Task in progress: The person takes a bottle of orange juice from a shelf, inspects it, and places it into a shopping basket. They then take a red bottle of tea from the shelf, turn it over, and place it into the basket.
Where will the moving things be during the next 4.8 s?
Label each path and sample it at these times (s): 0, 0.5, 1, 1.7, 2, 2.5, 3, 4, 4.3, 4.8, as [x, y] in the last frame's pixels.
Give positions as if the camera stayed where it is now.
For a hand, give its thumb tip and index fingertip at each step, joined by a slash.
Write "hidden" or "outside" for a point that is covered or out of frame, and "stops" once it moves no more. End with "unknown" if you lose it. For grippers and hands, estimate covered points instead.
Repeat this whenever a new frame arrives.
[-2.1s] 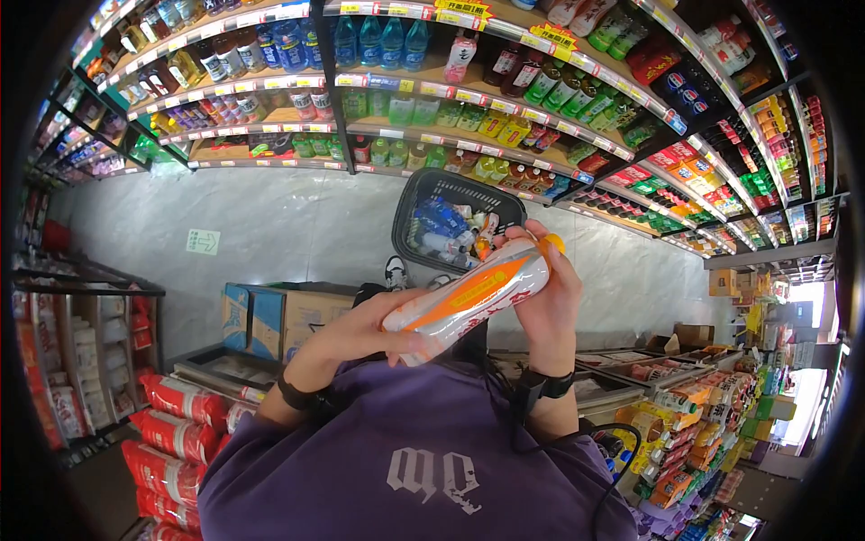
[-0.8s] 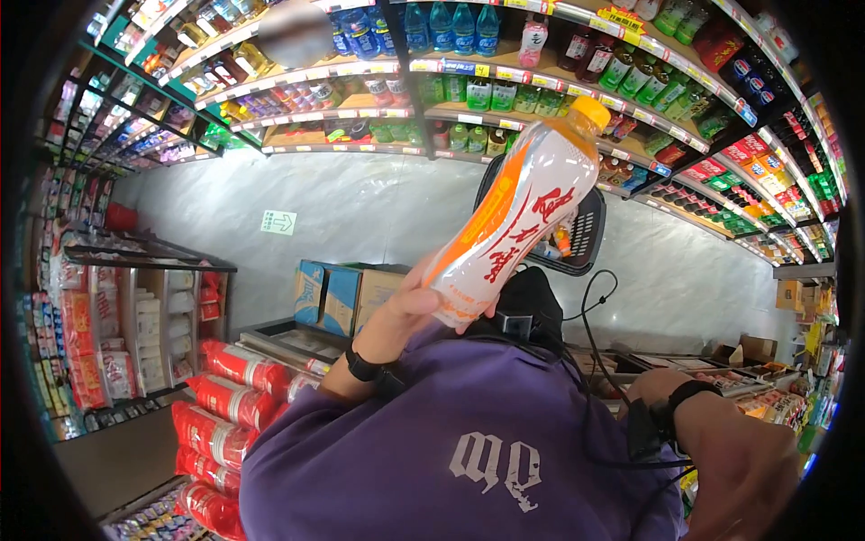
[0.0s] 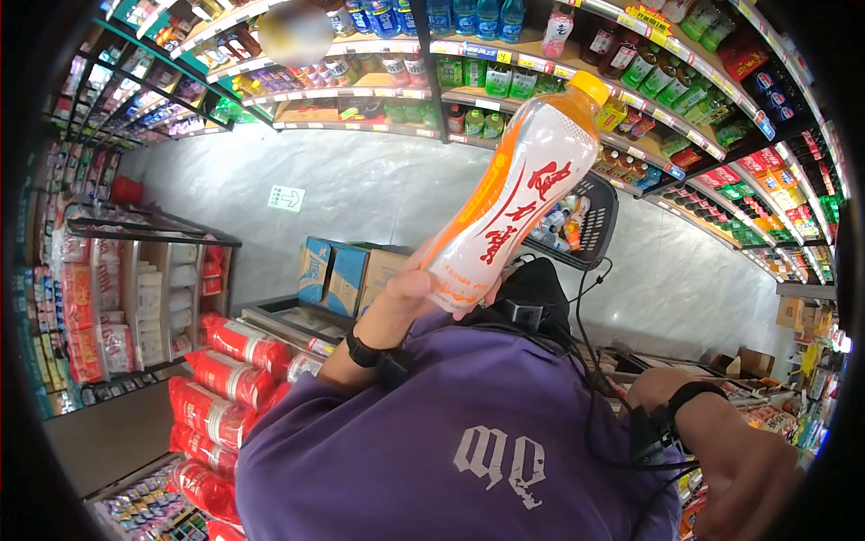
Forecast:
orange and white juice bottle: [516, 197] [518, 188] [519, 200] [570, 242] [583, 240] [585, 245] [570, 264] [560, 282] [560, 281] [547, 253]
left hand: [417, 287]/[499, 220] [420, 281]/[496, 212] [436, 289]/[504, 225] [514, 321]/[531, 233] [522, 315]/[542, 222] [513, 282]/[526, 214] [492, 281]/[506, 232] [493, 329]/[514, 249] [491, 329]/[515, 249] [505, 290]/[507, 183]

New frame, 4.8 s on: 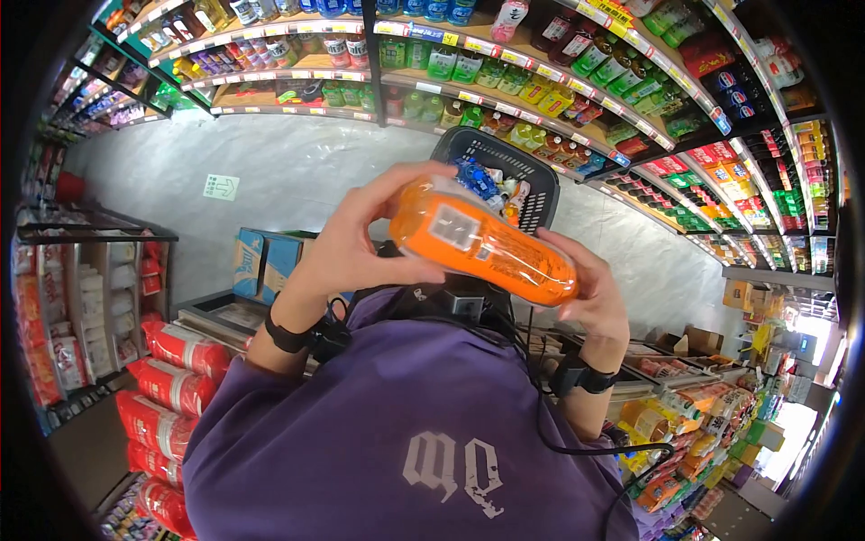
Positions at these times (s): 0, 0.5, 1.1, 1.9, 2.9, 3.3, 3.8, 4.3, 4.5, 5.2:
orange and white juice bottle: [489, 248] [593, 218] [539, 200] [521, 198] [498, 179] stops
red tea bottle with yellow lettering: [703, 54] [703, 54] [703, 54] [703, 54] [703, 54] [706, 61] [712, 68] [710, 64] [676, 85] [592, 214]
right hand: [557, 319]/[542, 234] [615, 278]/[594, 234] [571, 228]/[552, 227] [526, 208]/[519, 213] [698, 89]/[703, 92] [701, 57]/[715, 65] [696, 68]/[710, 63] [692, 63]/[708, 49] [653, 89]/[663, 73] [672, 221]/[639, 154]

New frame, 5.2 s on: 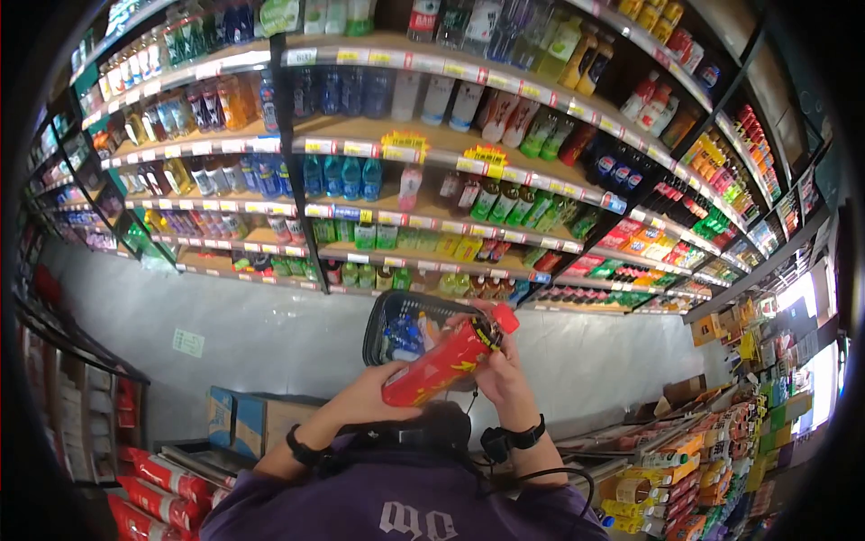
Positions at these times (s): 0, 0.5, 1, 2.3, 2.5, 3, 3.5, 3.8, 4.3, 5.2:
red tea bottle with yellow lettering: [449, 360] [447, 389] [358, 351] [387, 383] [382, 380] [379, 379] [390, 383] [411, 403] [410, 401] [411, 396]
left hand: [423, 413]/[419, 367] [399, 438]/[405, 386] [334, 418]/[352, 379] [350, 435]/[363, 394] [344, 434]/[357, 393] [342, 434]/[354, 396] [350, 438]/[370, 397] [366, 448]/[388, 411] [372, 442]/[391, 411] [374, 433]/[395, 415]
right hand: [494, 351]/[474, 307] [511, 376]/[488, 342] outside outside outside [521, 390]/[523, 418] [484, 362]/[474, 344] [463, 409]/[451, 354] [440, 401]/[446, 356] [439, 381]/[442, 352]

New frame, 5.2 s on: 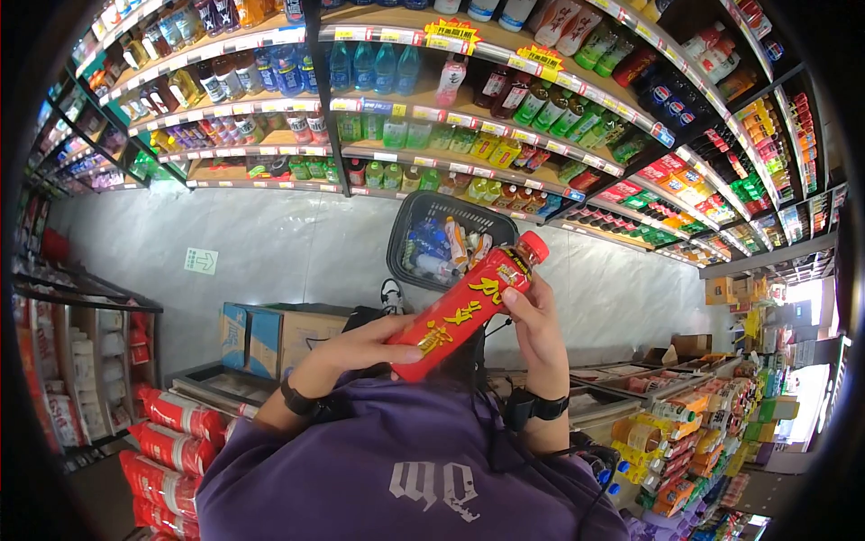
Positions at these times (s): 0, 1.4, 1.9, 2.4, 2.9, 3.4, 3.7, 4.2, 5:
red tea bottle with yellow lettering: [465, 308] [459, 307] [452, 302] [453, 301] [447, 298] [456, 295] [461, 295] [462, 304] [462, 285]
left hand: [421, 354]/[440, 331] [408, 318]/[436, 326] [399, 313]/[427, 321] [401, 313]/[430, 324] [393, 312]/[425, 315] [401, 325]/[424, 297] [407, 342]/[429, 299] [418, 357]/[445, 317] [427, 342]/[444, 302]
right hand: [502, 292]/[501, 257] [502, 284]/[494, 257] [494, 280]/[488, 252] [496, 279]/[490, 251] [492, 277]/[483, 250] [506, 265]/[496, 232] [518, 264]/[500, 231] [531, 280]/[493, 227] [504, 251]/[484, 225]

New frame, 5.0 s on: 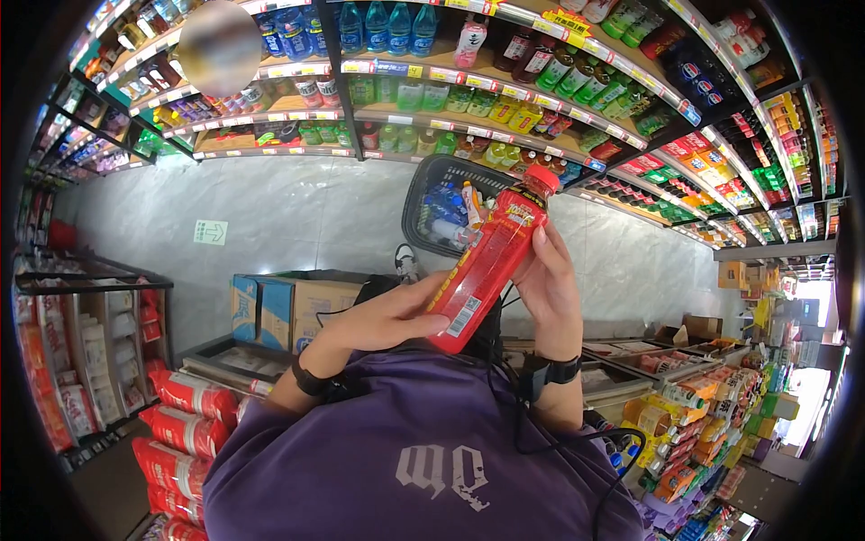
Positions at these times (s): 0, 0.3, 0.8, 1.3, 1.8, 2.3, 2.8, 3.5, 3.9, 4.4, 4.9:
red tea bottle with yellow lettering: [491, 262] [488, 264] [497, 267] [505, 274] [509, 278] [509, 281] [504, 279] [499, 281] [501, 277] stops
left hand: [452, 325]/[470, 279] [452, 329]/[468, 279] [459, 341]/[474, 280] [465, 351]/[475, 281] [466, 358]/[479, 282] [465, 378]/[483, 283] [462, 378]/[477, 285] [462, 375]/[473, 285] [464, 370]/[476, 285] stops
right hand: [538, 227]/[514, 196] [537, 233]/[515, 195] [547, 243]/[523, 198] [559, 258]/[530, 195] [564, 264]/[532, 201] [563, 271]/[535, 204] [559, 269]/[530, 205] [556, 261]/[526, 209] [553, 256]/[526, 209] [551, 252]/[523, 211] [549, 245]/[518, 212]

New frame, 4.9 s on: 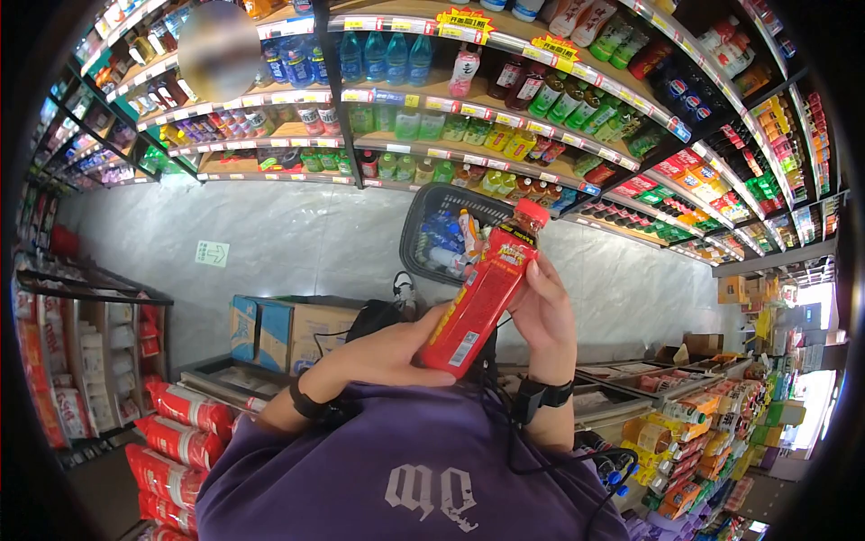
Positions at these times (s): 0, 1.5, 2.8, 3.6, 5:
red tea bottle with yellow lettering: [482, 292] [475, 286] [468, 280] [472, 252] [472, 271]
left hand: [452, 381]/[463, 303] [447, 356]/[467, 305] [440, 365]/[462, 311] [444, 361]/[469, 301] [449, 376]/[470, 304]
right hand: [532, 262]/[503, 233] [529, 243]/[497, 231] [501, 252]/[501, 227] [514, 230]/[525, 183] [487, 278]/[522, 200]

